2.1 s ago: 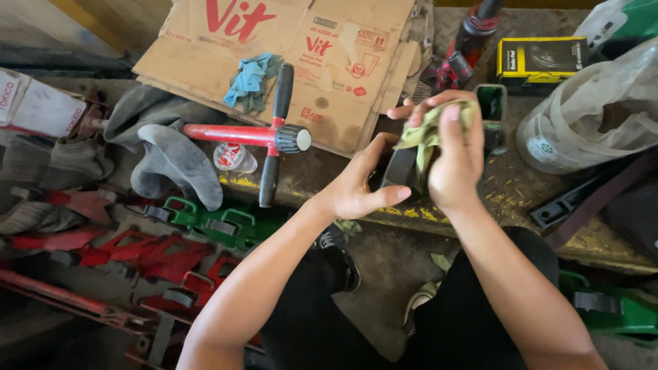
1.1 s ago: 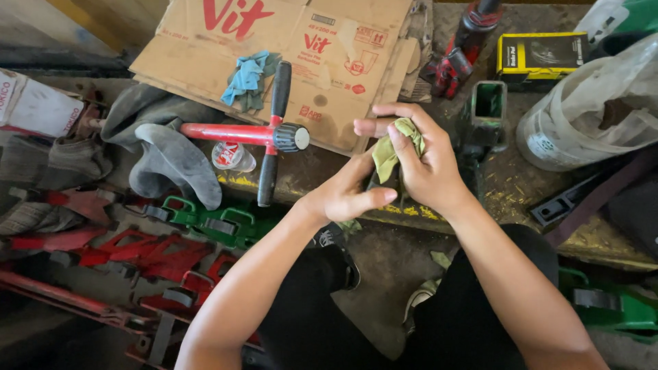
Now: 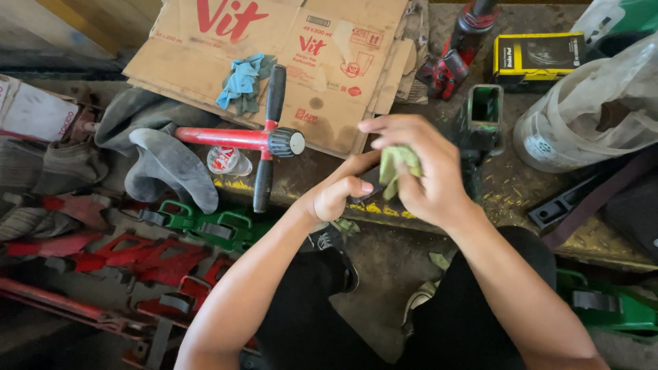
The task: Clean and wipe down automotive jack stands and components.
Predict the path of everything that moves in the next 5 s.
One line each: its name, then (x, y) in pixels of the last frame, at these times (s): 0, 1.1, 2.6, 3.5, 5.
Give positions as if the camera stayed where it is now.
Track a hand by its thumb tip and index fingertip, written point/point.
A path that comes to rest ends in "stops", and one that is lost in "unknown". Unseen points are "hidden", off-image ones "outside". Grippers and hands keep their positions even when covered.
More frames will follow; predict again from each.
yellow-green cleaning rag: (397, 166) (383, 151) (386, 138) (403, 131) (341, 186)
black jack stand ratchet bar: (374, 179) (373, 171) (359, 161) (363, 173) (365, 151)
left hand: (365, 190)/(398, 160) (375, 178)/(395, 140) (337, 157)/(376, 132) (350, 171)/(384, 125) (332, 166)/(381, 140)
right hand: (398, 151)/(384, 140) (390, 129)/(381, 118) (359, 155)/(382, 170) (409, 147)/(390, 127) (351, 212)/(347, 199)

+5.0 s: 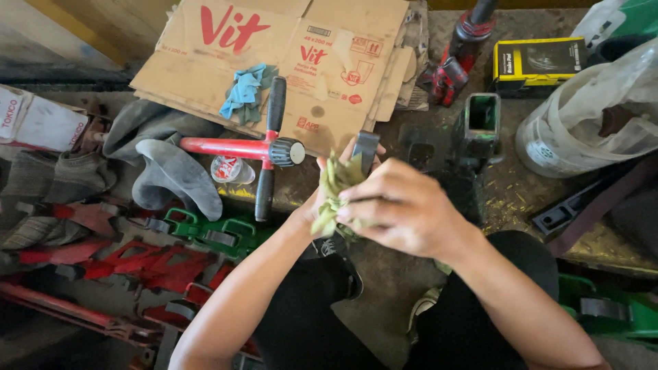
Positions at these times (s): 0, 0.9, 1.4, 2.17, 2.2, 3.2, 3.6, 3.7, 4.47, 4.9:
yellow-green cleaning rag: (338, 195) (375, 150) (357, 182) (357, 176) (357, 176) (371, 164) (367, 155) (366, 155) (371, 157) (384, 157)
black jack stand ratchet bar: (363, 159) (327, 173) (308, 166) (318, 168) (319, 168) (337, 175) (333, 170) (330, 169) (353, 180) (364, 184)
left hand: (330, 176)/(380, 148) (339, 164)/(362, 135) (315, 160)/(335, 126) (317, 177)/(350, 135) (317, 177)/(350, 135) (325, 188)/(357, 148) (323, 180)/(356, 131) (321, 176)/(355, 128) (345, 192)/(380, 146) (343, 187)/(361, 131)
right hand: (349, 221)/(345, 209) (378, 157)/(385, 154) (354, 188)/(353, 179) (370, 184)/(363, 176) (369, 185)/(362, 176) (373, 172)/(362, 153) (376, 162)/(370, 147) (369, 165)/(363, 147) (382, 172)/(367, 154) (397, 165)/(383, 153)

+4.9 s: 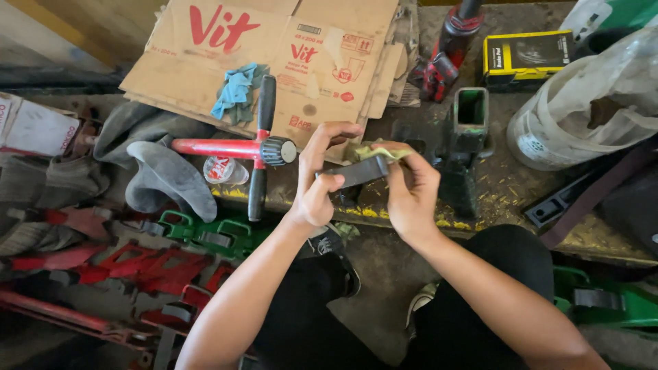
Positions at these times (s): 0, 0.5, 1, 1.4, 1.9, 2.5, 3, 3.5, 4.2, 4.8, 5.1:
yellow-green cleaning rag: (378, 153) (375, 172) (398, 161) (463, 150) (517, 87) (468, 90) (474, 81) (482, 68) (465, 87) (443, 107) (449, 91)
black jack stand ratchet bar: (356, 175) (347, 183) (359, 174) (381, 142) (353, 119) (332, 143) (343, 115) stops
left hand: (338, 183)/(355, 127) (330, 177)/(336, 158) (348, 168)/(349, 159) (372, 109)/(365, 113) (336, 57)/(334, 63) (304, 86)/(302, 93) (358, 101)/(327, 84) (451, 52)/(451, 43) (444, 95)/(459, 89) (432, 123)/(431, 113) (449, 100)/(449, 88)
right hand: (391, 160)/(377, 149) (378, 183)/(375, 166) (382, 159)/(408, 172) (454, 153)/(479, 157) (524, 84)/(532, 88) (477, 95)/(470, 101) (473, 81)/(435, 104) (571, 24)/(461, 46) (595, 53)/(517, 52) (470, 75)/(472, 89) (477, 80)/(477, 92)

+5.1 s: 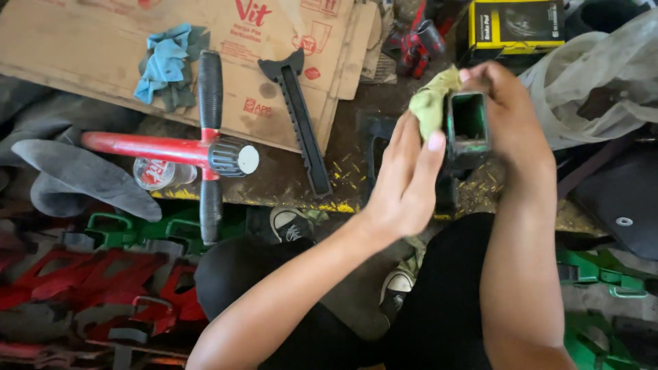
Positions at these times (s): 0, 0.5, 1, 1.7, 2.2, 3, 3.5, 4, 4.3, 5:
yellow-green cleaning rag: (433, 100) (447, 70) (456, 62) (471, 67) (461, 75) (483, 79) (489, 94) (505, 73) (512, 135) (502, 152)
left hand: (441, 132)/(438, 108) (446, 69)/(467, 79) (475, 55)/(483, 67) (432, 80)/(454, 48) (436, 93)/(439, 84) (463, 79)/(460, 73) (458, 75)/(457, 71) (482, 101)/(485, 70) (474, 98)/(480, 75) (466, 100)/(480, 86)
right hand: (464, 80)/(461, 91) (505, 61)/(491, 66) (497, 69)/(493, 51) (493, 72)/(500, 71) (478, 84)/(471, 67) (483, 84)/(484, 71) (476, 112)/(496, 148) (485, 110)/(500, 67) (489, 148)/(505, 144) (486, 173)/(493, 164)

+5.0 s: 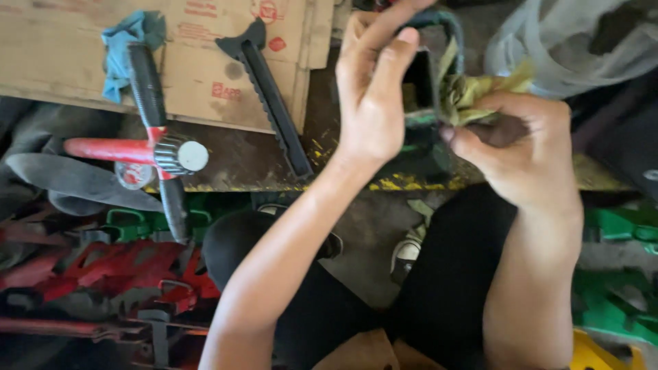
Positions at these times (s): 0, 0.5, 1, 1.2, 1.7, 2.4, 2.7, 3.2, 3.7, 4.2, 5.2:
yellow-green cleaning rag: (475, 95) (456, 72) (449, 92) (461, 88) (498, 85) (465, 156) (481, 88) (441, 75) (416, 32) (406, 75) (382, 62)
left hand: (409, 37)/(424, 13) (407, 48)/(426, 19) (401, 48)/(420, 18) (400, 46)/(418, 16) (403, 42)/(422, 11) (400, 39)/(421, 6) (410, 45)/(425, 14) (395, 44)/(405, 9) (355, 22)/(388, 8) (341, 43)/(385, 43) (382, 61)/(378, 22)
right hand: (458, 124)/(466, 111) (464, 97)/(460, 64) (449, 119)/(436, 109) (458, 110)/(443, 100) (493, 102)/(501, 64) (445, 159)/(483, 98) (446, 137)/(480, 27) (464, 66)/(435, 14) outside/(403, 20) (439, 17)/(413, 54) (372, 73)/outside

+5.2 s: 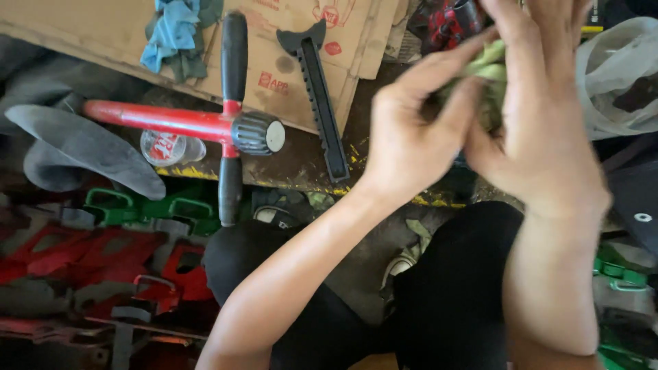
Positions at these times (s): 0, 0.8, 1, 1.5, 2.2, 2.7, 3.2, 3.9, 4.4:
yellow-green cleaning rag: (487, 82) (466, 100) (471, 117) (490, 137) (466, 112) (460, 91) (438, 88) (428, 81) (419, 75)
left hand: (477, 82)/(482, 48) (503, 155)/(477, 107) (501, 176)/(479, 125) (506, 187)/(515, 131) (493, 159)/(493, 99) (445, 115)/(449, 82) (431, 100)/(433, 86) (438, 134)/(425, 87) (410, 39)/(418, 46)
right hand: (474, 89)/outside (573, 55)/(509, 49) (568, 56)/(503, 61) (596, 69)/(538, 69) (629, 57)/(552, 61) (613, 50)/(555, 61) (613, 55)/(555, 65) (600, 57)/(541, 68) (592, 52)/(536, 64)

